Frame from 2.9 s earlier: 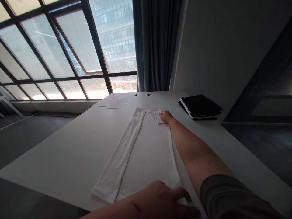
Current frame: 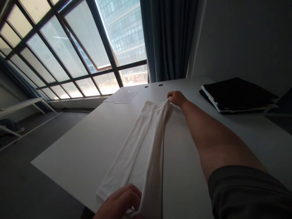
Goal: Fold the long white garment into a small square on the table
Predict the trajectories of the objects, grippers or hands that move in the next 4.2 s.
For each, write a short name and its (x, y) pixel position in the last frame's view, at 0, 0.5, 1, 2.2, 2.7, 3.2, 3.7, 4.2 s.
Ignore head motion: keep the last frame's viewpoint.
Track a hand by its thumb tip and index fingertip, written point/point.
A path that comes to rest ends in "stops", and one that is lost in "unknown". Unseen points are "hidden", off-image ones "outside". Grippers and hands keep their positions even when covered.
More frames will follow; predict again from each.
long white garment: (144, 152) (153, 156) (157, 160) (150, 153) (144, 149) (145, 149) (138, 156) (135, 156)
right hand: (170, 98)/(167, 98) (174, 108)/(171, 106) (172, 109)/(171, 105) (176, 100)/(178, 95) (157, 103)/(158, 102) (155, 106)/(156, 105) (147, 119)/(146, 118) (149, 183)/(144, 184)

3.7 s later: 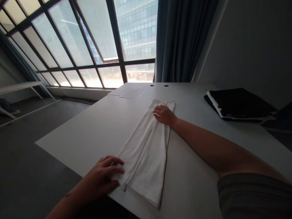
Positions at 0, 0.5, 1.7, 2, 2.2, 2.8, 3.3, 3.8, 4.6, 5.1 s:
long white garment: (148, 146) (148, 144) (150, 142) (150, 143) (150, 144) (155, 150) (156, 146) (156, 146) (158, 158) (157, 142)
left hand: (115, 179)/(124, 174) (108, 170)/(121, 163) (109, 171)/(117, 173) (108, 172)/(118, 172) (112, 174)/(120, 173) (129, 163)/(130, 161) (133, 148)/(134, 144) (134, 161)/(140, 147) (142, 142)/(148, 136) (153, 123)/(154, 117)
right hand: (154, 115)/(154, 114) (158, 170)/(153, 171) (151, 179)/(142, 170) (150, 197)/(143, 187) (154, 201)/(145, 191) (163, 199)/(176, 201) (171, 169)/(174, 165) (169, 165)/(163, 150) (178, 148)/(174, 140) (171, 127)/(174, 119)

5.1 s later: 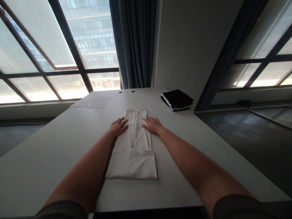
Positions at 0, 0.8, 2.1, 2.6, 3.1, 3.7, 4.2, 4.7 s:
long white garment: (134, 142) (135, 140) (138, 155) (138, 155) (138, 154) (137, 152) (137, 158) (138, 158)
left hand: (127, 126)/(127, 120) (125, 123)/(128, 120) (123, 116)/(122, 115) (127, 113)/(124, 114) (126, 112)/(125, 107) (125, 111)/(122, 110) (124, 142)/(125, 142) (132, 137)/(135, 129)
right hand: (143, 125)/(143, 118) (143, 120)/(144, 113) (142, 117)/(143, 115) (141, 112)/(142, 111) (141, 111)/(142, 104) (139, 110)/(142, 109) (148, 142)/(146, 140) (140, 136)/(138, 127)

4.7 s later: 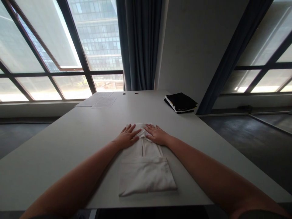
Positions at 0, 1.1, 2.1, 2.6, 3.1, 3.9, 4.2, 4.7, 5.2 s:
long white garment: (144, 158) (145, 158) (145, 157) (145, 148) (144, 159) (145, 163) stops
left hand: (139, 137)/(140, 129) (125, 126)/(126, 129) (130, 127)/(133, 125) (131, 130)/(123, 113) (121, 154)/(126, 161) (137, 189)/(132, 182) (147, 174)/(153, 157) (143, 193)/(157, 172) (132, 147)/(134, 139)
right hand: (146, 136)/(143, 128) (150, 140)/(156, 141) (154, 126)/(154, 125) (155, 123)/(157, 120) (168, 162)/(162, 169) (161, 186)/(168, 181) (154, 154)/(159, 155) (158, 149)/(159, 148) (159, 154)/(155, 141)

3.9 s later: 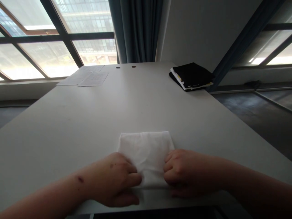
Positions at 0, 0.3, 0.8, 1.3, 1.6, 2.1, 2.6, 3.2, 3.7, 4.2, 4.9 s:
long white garment: (148, 159) (151, 159) (149, 158) (148, 156) (148, 156) (146, 150) (148, 141) (148, 140) (148, 137) (152, 140) (152, 148)
left hand: (138, 195)/(131, 187) (152, 176)/(158, 154) (146, 195)/(164, 170) (130, 138)/(132, 127) (128, 139)/(127, 137) (124, 143)/(129, 125) (117, 144)/(125, 149) (137, 143)/(137, 126) (131, 126)/(130, 116) (157, 135)/(153, 119) (150, 134)/(150, 123)
right hand: (169, 189)/(178, 184) (159, 147)/(165, 147) (163, 139)/(165, 137) (166, 147)/(160, 128) (165, 143)/(159, 133) (167, 148)/(159, 136) (176, 141)/(171, 147) (152, 144)/(152, 125) (164, 127)/(164, 121) (170, 126)/(167, 116) (168, 134)/(165, 131)

